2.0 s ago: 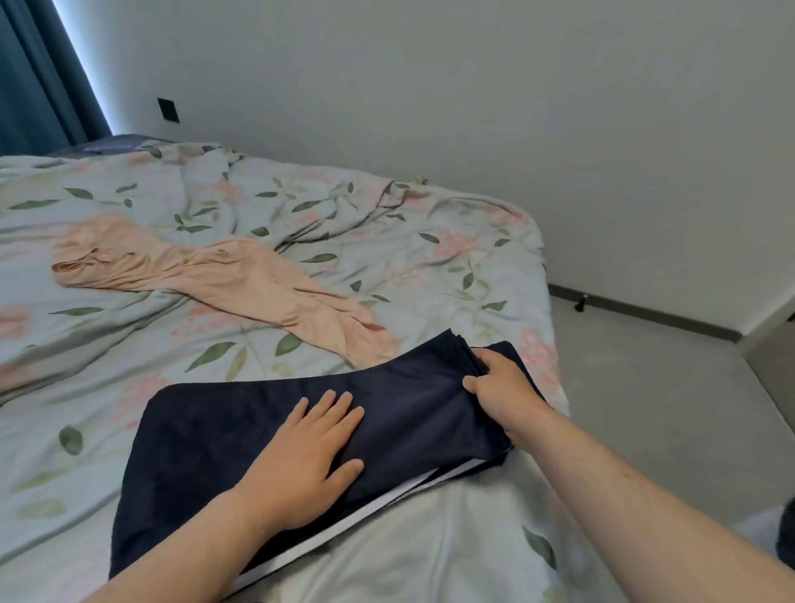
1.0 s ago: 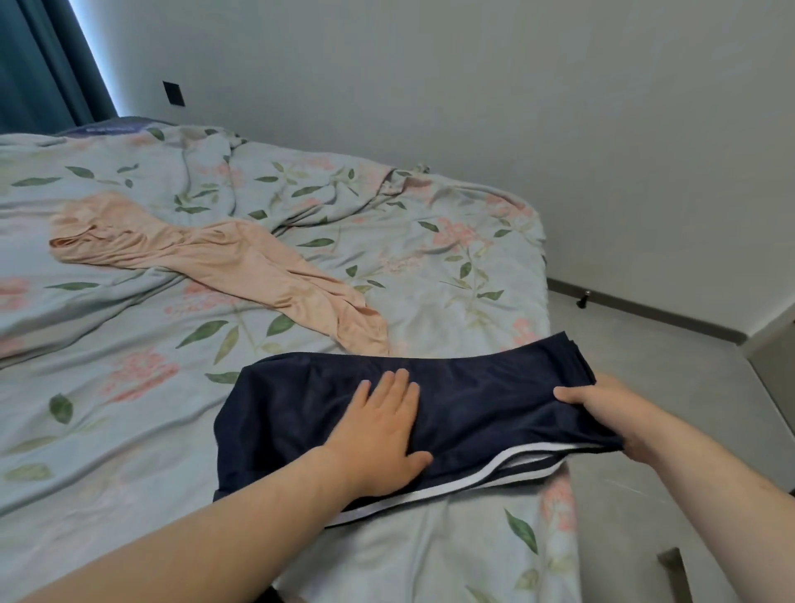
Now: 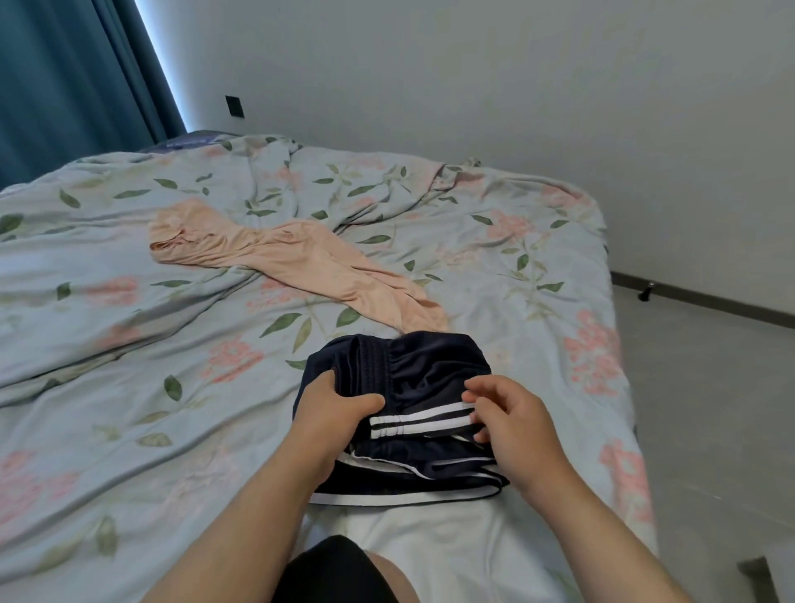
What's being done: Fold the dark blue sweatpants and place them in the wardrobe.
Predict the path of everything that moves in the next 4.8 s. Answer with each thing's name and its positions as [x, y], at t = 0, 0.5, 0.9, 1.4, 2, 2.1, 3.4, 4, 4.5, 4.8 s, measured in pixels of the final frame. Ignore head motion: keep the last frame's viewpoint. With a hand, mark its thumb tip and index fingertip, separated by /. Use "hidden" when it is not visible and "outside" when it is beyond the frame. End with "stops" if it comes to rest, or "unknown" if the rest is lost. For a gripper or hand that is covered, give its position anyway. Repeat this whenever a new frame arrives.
dark blue sweatpants with white stripes: [400, 416] [378, 419] [398, 434] [469, 441] [554, 313] [571, 299] hidden hidden hidden hidden
left hand: [380, 402]/[372, 383] [332, 416]/[321, 424] [353, 421]/[342, 409] [418, 416]/[414, 395] [506, 299]/[503, 284] [521, 287]/[518, 272] unknown
right hand: [478, 399]/[462, 385] [417, 442]/[417, 415] [444, 416]/[449, 425] [532, 429]/[538, 432] [606, 311]/[610, 303] [626, 299]/[628, 291] unknown

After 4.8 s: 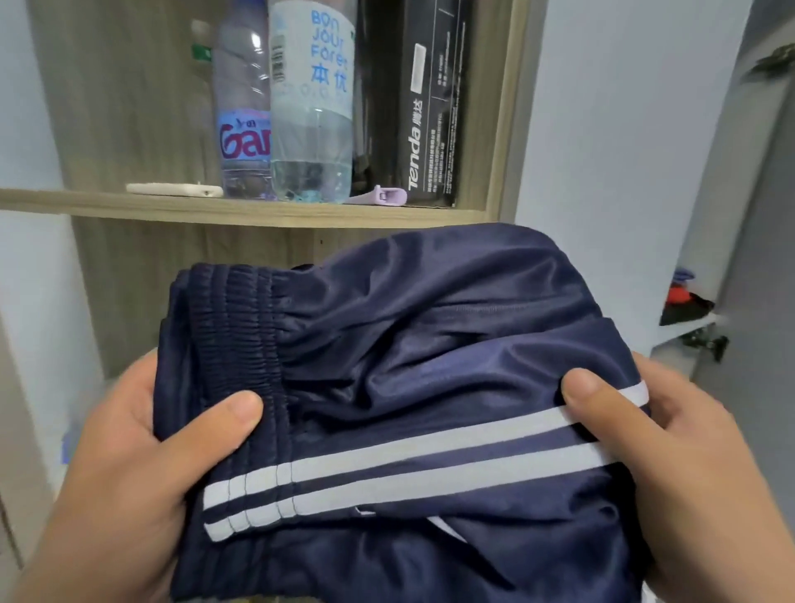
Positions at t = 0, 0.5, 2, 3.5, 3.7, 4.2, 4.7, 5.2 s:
dark blue sweatpants with white stripes: [404, 429] [720, 466] [777, 329] [616, 261] [608, 271] [612, 262] stops
left hand: [277, 435]/[268, 347] [623, 428]/[580, 351] [744, 309]/[719, 298] [621, 241]/[597, 241] [612, 253]/[589, 255] [673, 252]/[654, 233] [721, 360]/[717, 331] outside
right hand: [572, 397]/[536, 350] outside outside [641, 232]/[627, 241] [633, 252]/[618, 261] [693, 252]/[697, 236] [773, 373]/[777, 344] outside

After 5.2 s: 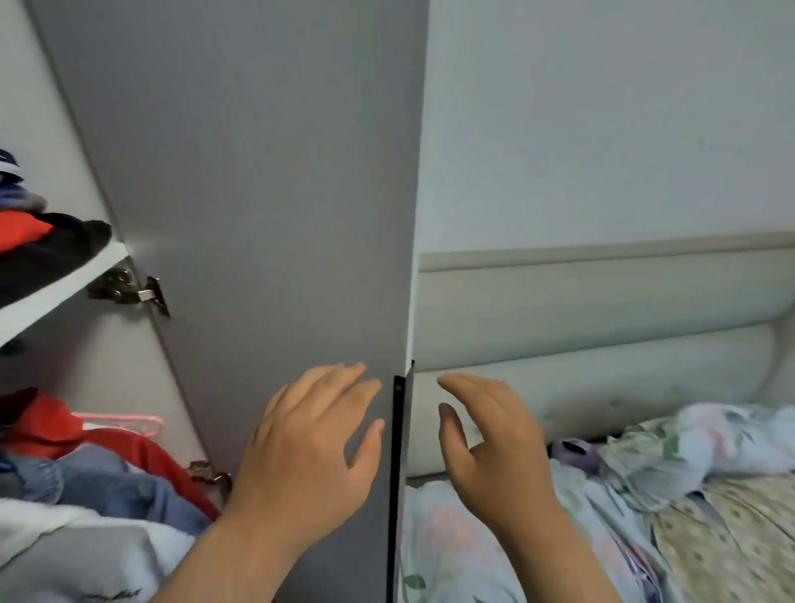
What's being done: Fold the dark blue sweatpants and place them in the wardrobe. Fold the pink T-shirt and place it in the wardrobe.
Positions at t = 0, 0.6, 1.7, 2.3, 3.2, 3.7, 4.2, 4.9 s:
left hand: [372, 420]/[371, 387] [561, 413]/[557, 385] outside unknown
right hand: [451, 405]/[440, 379] [697, 494]/[708, 444] unknown

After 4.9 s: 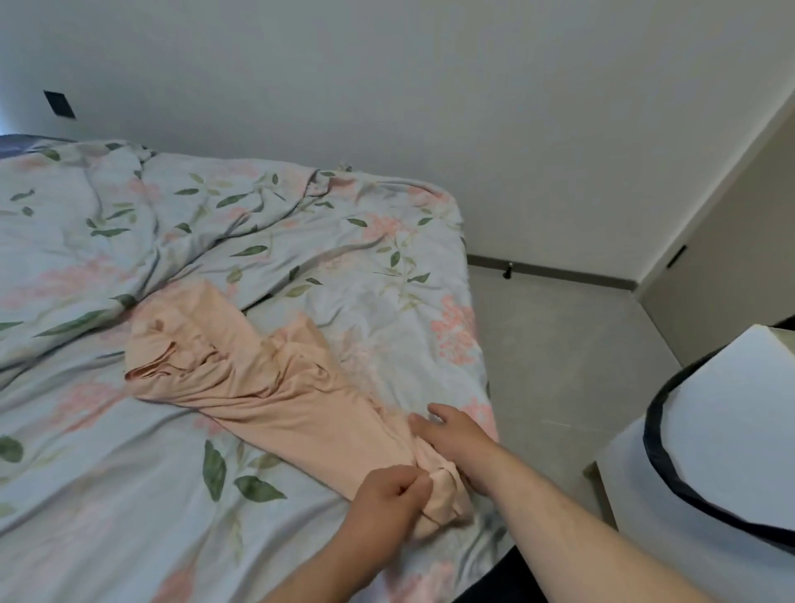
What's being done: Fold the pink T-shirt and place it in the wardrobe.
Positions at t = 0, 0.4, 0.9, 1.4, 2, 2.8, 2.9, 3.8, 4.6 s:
pink T-shirt with cartoon print: [288, 395] [319, 435] [338, 432] [337, 433] [378, 453] [390, 494] [395, 503] [404, 476] [409, 440]
left hand: [433, 479]/[416, 512] [341, 455]/[339, 456] [288, 406]/[285, 415] [269, 405]/[267, 401] [299, 392]/[302, 398] [342, 433]/[343, 404] [342, 451]/[359, 415] [327, 437]/[307, 449] [313, 375]/[310, 355]
right hand: [407, 415]/[428, 405] [401, 483]/[408, 477] [399, 403]/[400, 396] [373, 355]/[378, 359] [493, 443]/[488, 447] [402, 423]/[387, 396] [397, 425]/[389, 362] [490, 411]/[484, 402] [437, 410]/[442, 406]

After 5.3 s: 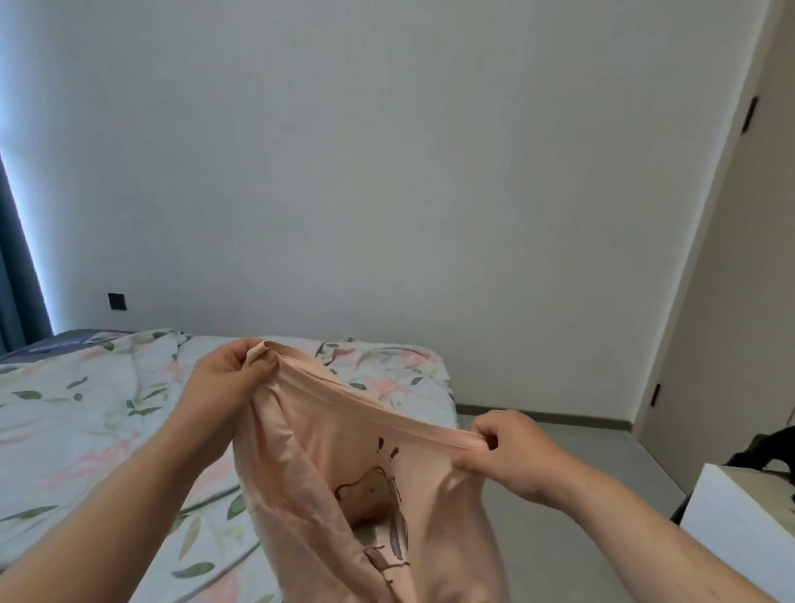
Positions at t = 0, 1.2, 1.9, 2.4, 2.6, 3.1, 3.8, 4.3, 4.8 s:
pink T-shirt with cartoon print: [373, 497] [360, 320] [297, 309] [349, 496] [352, 521] [342, 523] [343, 508] [334, 482] [343, 487]
left hand: [276, 358]/[285, 362] [202, 95]/[199, 132] [101, 42]/[55, 68] [263, 419]/[245, 437] [270, 451]/[259, 465] [284, 457]/[275, 469] [295, 411]/[283, 417] [413, 459]/[411, 441] [427, 478]/[410, 439]
right hand: [450, 459]/[483, 463] [494, 176]/[518, 200] [487, 105]/[527, 133] [419, 417]/[442, 431] [417, 445]/[434, 455] [408, 459]/[408, 469] [396, 418]/[403, 430] [453, 470]/[456, 472] [487, 457]/[483, 462]

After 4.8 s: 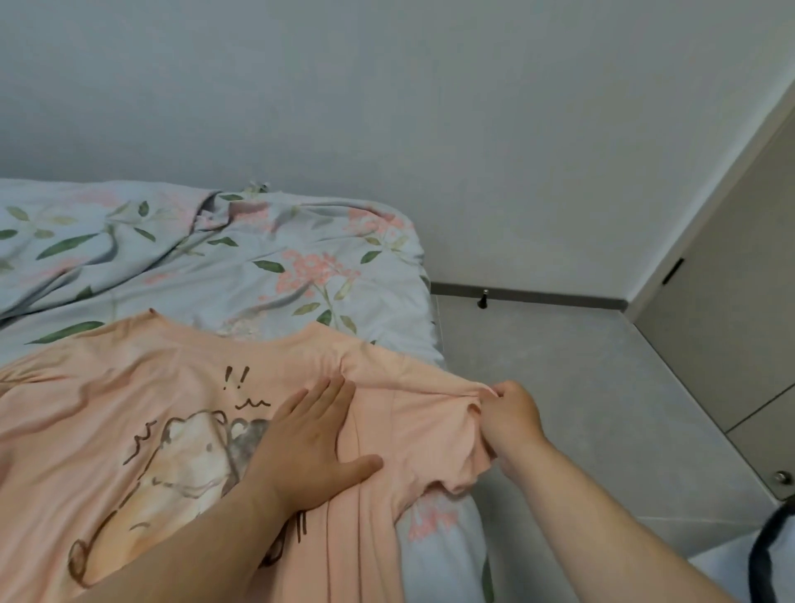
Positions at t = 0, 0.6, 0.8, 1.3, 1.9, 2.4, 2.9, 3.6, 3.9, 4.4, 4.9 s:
pink T-shirt with cartoon print: [205, 479] [213, 472] [219, 454] [221, 459] [190, 502] [201, 510] [188, 506] [153, 480] [152, 476] [147, 480] [193, 471]
left hand: [378, 452]/[349, 369] [381, 457]/[356, 383] [407, 379]/[377, 390] [439, 417]/[403, 353] [253, 424]/[252, 387] [249, 421]/[237, 387] outside outside outside outside [8, 403]/[35, 363]
right hand: [486, 395]/[480, 404] [447, 415]/[436, 428] [460, 401]/[444, 409] [458, 438]/[465, 396] [332, 414]/[306, 404] [305, 425]/[312, 383] outside/[23, 426] outside/[30, 416] outside/[35, 427] outside/[40, 416] outside/[36, 438]

